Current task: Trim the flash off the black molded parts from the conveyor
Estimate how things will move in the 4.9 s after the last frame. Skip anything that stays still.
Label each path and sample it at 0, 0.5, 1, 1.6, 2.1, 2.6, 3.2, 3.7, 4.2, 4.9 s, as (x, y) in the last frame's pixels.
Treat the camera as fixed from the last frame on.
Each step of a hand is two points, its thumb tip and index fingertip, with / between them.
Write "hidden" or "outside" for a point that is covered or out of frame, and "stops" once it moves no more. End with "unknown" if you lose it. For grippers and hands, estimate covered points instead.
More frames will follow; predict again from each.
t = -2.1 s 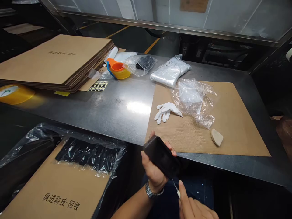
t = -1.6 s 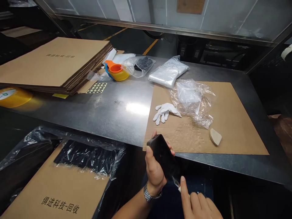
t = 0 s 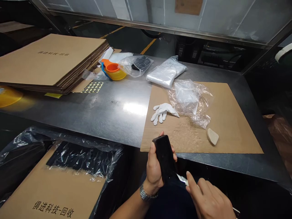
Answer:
black molded plastic part: (165, 158) (168, 158) (170, 158) (169, 155) (171, 158) (178, 163) (180, 170) (183, 183) (180, 174) (176, 170)
white-handled trimming knife: (188, 183) (189, 183) (188, 183) (190, 203) (227, 133) (234, 139) stops
left hand: (154, 142)/(163, 132) (160, 139)/(169, 134) (163, 139)/(171, 134) (157, 137)/(168, 129) (166, 138)/(178, 147) (174, 141)/(187, 155) (181, 148)/(192, 159) (182, 154)/(196, 186) (176, 150)/(185, 150) (171, 147)/(188, 162)
right hand: (191, 187)/(188, 174) (192, 186)/(193, 192) (190, 185)/(192, 193) (186, 189)/(183, 211) (226, 134)/(225, 131) (191, 164)/(190, 159) (177, 181)/(184, 181) (187, 156)/(184, 158) (183, 169)/(182, 167) (180, 184)/(180, 155)

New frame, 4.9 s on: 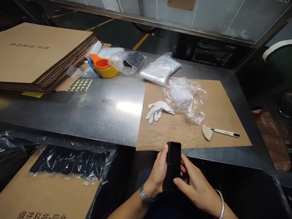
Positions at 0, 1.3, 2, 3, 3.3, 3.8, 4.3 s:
black molded plastic part: (173, 166) (174, 165) (173, 156) hidden hidden hidden hidden
left hand: (167, 144)/(184, 158) (165, 145)/(174, 140) (165, 137)/(180, 143) (182, 116)/(186, 108) (183, 111)/(188, 104) (186, 109)/(192, 101) (188, 111)/(192, 107)
right hand: (177, 179)/(177, 152) (182, 177)/(184, 151) (187, 159)/(181, 146) (183, 107)/(184, 106) (185, 105)/(186, 104) (189, 105)/(188, 105) (196, 97)/(194, 97)

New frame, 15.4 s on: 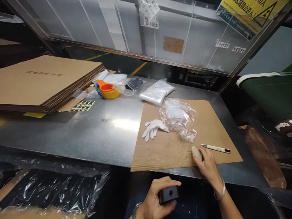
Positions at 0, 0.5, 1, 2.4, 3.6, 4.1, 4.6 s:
black molded plastic part: (168, 194) (169, 201) (171, 207) (176, 190) (174, 186) (171, 185) (169, 174)
beige wedge-shaped pad: (197, 153) (186, 199) (179, 204) (196, 193) hidden hidden (191, 148)
left hand: (176, 203)/(182, 187) (177, 210)/(177, 208) (183, 214)/(173, 212) (169, 162)/(181, 163) (173, 164)/(179, 161) (168, 158)/(174, 159) (171, 165)/(165, 153)
right hand: (196, 154)/(196, 150) (186, 208)/(175, 185) (187, 215)/(174, 193) (196, 201)/(193, 182) unknown

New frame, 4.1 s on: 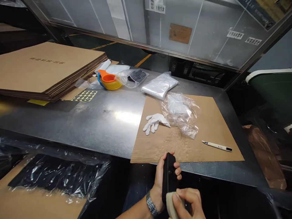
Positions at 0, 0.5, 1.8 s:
black molded plastic part: (170, 179) (168, 169) (173, 180)
left hand: (167, 153)/(174, 154) (171, 160)/(165, 148) (183, 192)/(183, 170)

